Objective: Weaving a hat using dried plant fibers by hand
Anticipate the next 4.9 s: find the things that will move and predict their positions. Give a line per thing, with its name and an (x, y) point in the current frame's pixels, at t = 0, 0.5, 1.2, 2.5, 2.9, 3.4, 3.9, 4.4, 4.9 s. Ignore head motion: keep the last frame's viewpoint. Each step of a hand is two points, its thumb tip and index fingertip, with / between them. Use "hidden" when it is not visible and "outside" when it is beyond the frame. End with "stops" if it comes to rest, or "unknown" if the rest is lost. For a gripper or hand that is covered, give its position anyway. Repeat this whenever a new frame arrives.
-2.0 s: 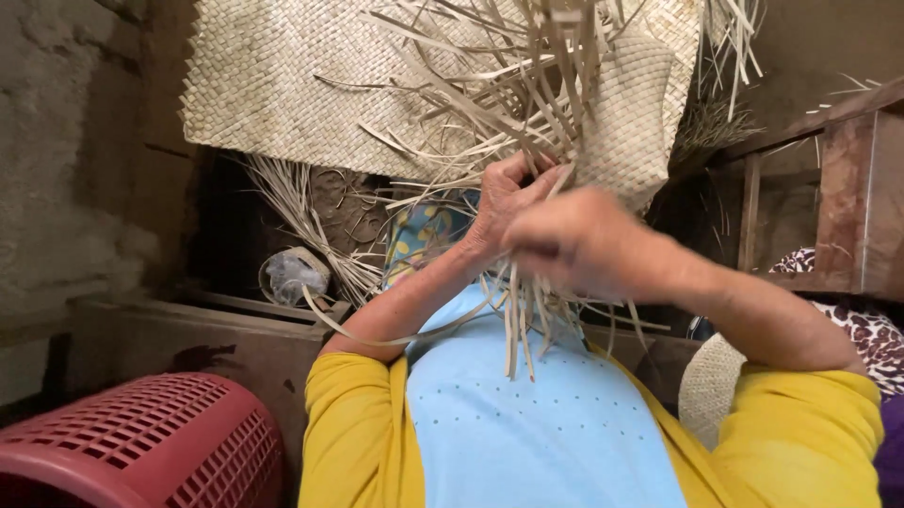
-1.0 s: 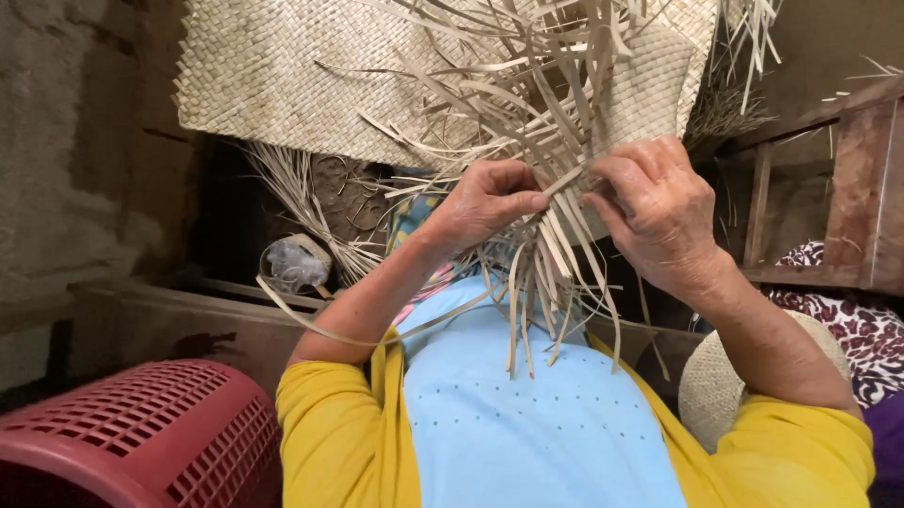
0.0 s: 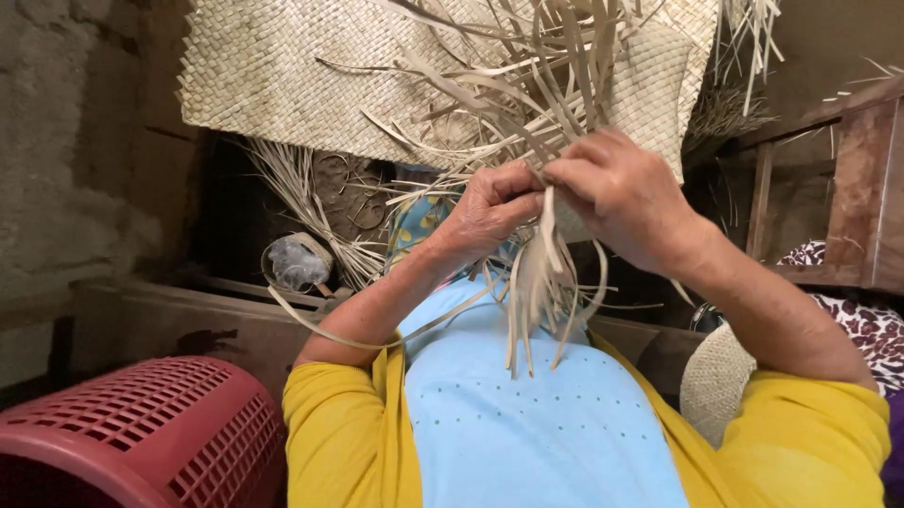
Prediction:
left hand: (554, 204)/(558, 205) (562, 196)/(562, 181) (560, 188)/(563, 183) (557, 184)/(561, 188) (555, 164)/(566, 168) (557, 183)/(559, 185) (552, 176)/(564, 163) (565, 175)/(570, 178) (564, 167)/(566, 178)
right hand: (557, 184)/(548, 177) (554, 168)/(542, 174) (563, 176)/(556, 167) (566, 183)/(557, 170) (570, 197)/(558, 193) (533, 150)/(544, 137) (561, 160)/(560, 143) (573, 171)/(572, 171) (587, 197)/(582, 207)

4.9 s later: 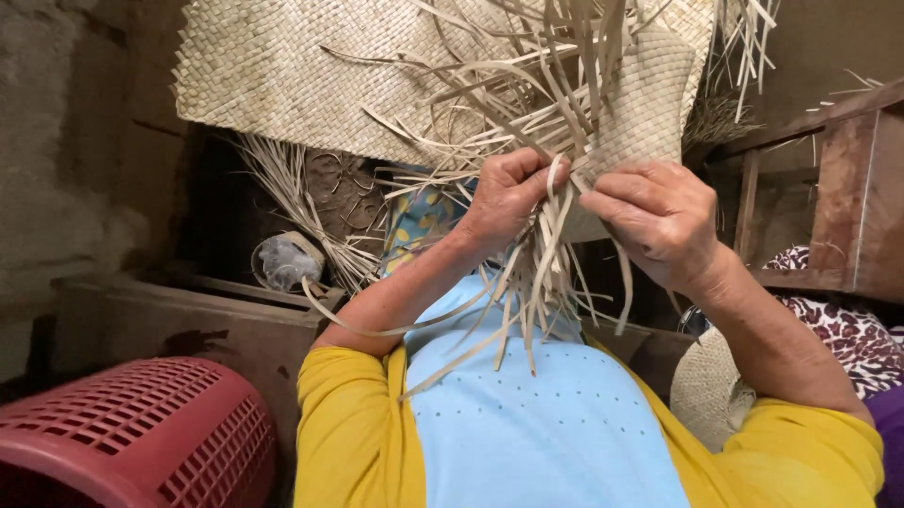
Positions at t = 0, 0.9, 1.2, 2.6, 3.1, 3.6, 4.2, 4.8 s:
partly woven straw hat with loose strips: (610, 120) (606, 115) (602, 115) (588, 66) (582, 71) (573, 77) stops
left hand: (566, 168)/(567, 179) (557, 174)/(559, 172) (560, 177)/(555, 186) (555, 118)/(560, 120) (538, 139)/(536, 139) (530, 153)/(522, 165) (525, 145)/(533, 146) (542, 146)/(529, 146)
right hand: (591, 198)/(585, 208) (566, 168)/(560, 151) (556, 152)/(554, 156) (577, 156)/(619, 118) (553, 167)/(542, 162) (547, 108)/(552, 99) (533, 142)/(545, 152) (561, 179)/(549, 168)

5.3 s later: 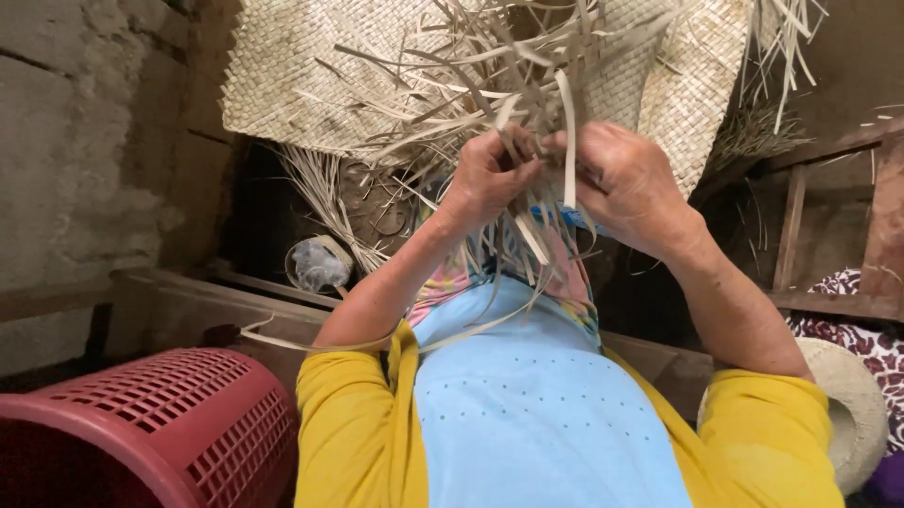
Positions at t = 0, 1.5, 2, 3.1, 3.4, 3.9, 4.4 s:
partly woven straw hat with loose strips: (586, 87) (578, 107) (579, 104) (576, 100) stops
left hand: (553, 166)/(535, 166) (526, 186)/(524, 181) (531, 194)/(533, 186) (525, 175)/(534, 171) (528, 168)/(539, 166) (530, 176)/(525, 178) (528, 177)/(527, 150)
right hand: (554, 162)/(553, 156) (557, 173)/(565, 170) (535, 182)/(521, 161) (528, 169)/(506, 164) (542, 190)/(532, 193) (520, 143)/(522, 127) (522, 143)/(528, 143)

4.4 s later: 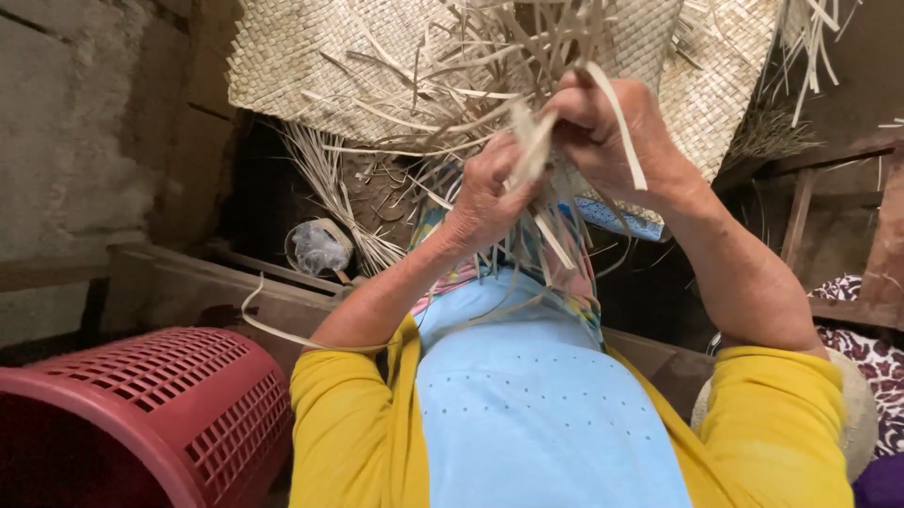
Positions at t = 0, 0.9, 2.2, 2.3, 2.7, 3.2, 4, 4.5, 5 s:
left hand: (544, 168)/(544, 140) (550, 162)/(553, 158) (556, 165)/(554, 168) (548, 155)/(546, 167) (565, 160)/(564, 174) (571, 174)/(562, 177) (562, 166)/(563, 166) (580, 161)/(562, 166) (586, 172)/(570, 177)
right hand: (542, 132)/(548, 132) (581, 179)/(560, 184) (557, 136)/(559, 138) (563, 169)/(567, 161) (590, 185)/(586, 161) (579, 162)/(569, 153) (578, 150)/(575, 140) (591, 280)/(595, 282) (584, 174)/(578, 159)

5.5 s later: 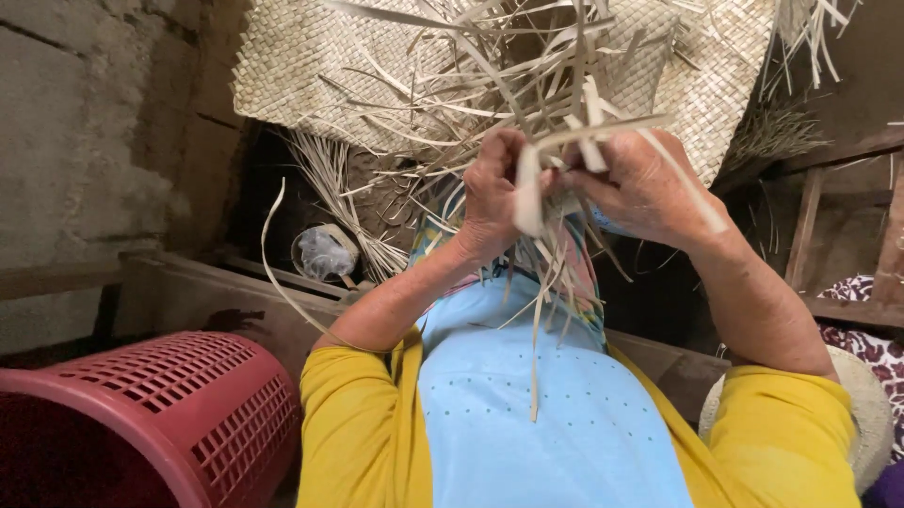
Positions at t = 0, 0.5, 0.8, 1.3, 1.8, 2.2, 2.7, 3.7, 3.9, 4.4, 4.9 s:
left hand: (552, 173)/(535, 154) (561, 167)/(563, 154) (575, 160)/(558, 184) (540, 182)/(529, 187) (536, 197)/(537, 189) (541, 199)/(541, 194) (547, 190)/(550, 186) (547, 184)/(547, 168) (540, 175)/(542, 180) (546, 161)/(540, 184) (560, 178)/(553, 178)
right hand: (563, 172)/(572, 163) (585, 324)/(581, 314) (571, 207)/(588, 213) (568, 193)/(577, 212) (558, 191)/(563, 166) (545, 173)/(534, 172) (538, 164)/(535, 161) (544, 150)/(548, 142) (573, 183)/(557, 153) (554, 196)/(542, 198) (569, 181)/(558, 173)

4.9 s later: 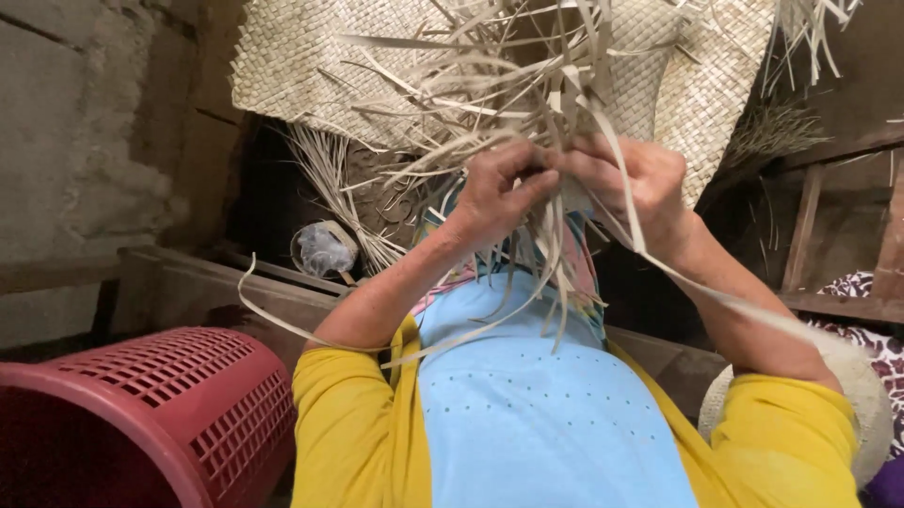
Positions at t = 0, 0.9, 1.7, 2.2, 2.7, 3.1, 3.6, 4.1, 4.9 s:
left hand: (562, 171)/(555, 171) (559, 181)/(555, 175) (543, 159)/(541, 179) (559, 165)/(567, 167) (565, 163)/(560, 164) (558, 167)/(571, 159) (555, 168)/(555, 169) (552, 171)/(551, 168) (543, 125)/(515, 135)
right hand: (572, 173)/(561, 165) (548, 154)/(548, 150) (555, 215)/(554, 204) (568, 189)/(560, 180) (544, 154)/(544, 146) (560, 154)/(559, 139) (550, 171)/(547, 150) (549, 161)/(555, 151) (599, 227)/(604, 237)

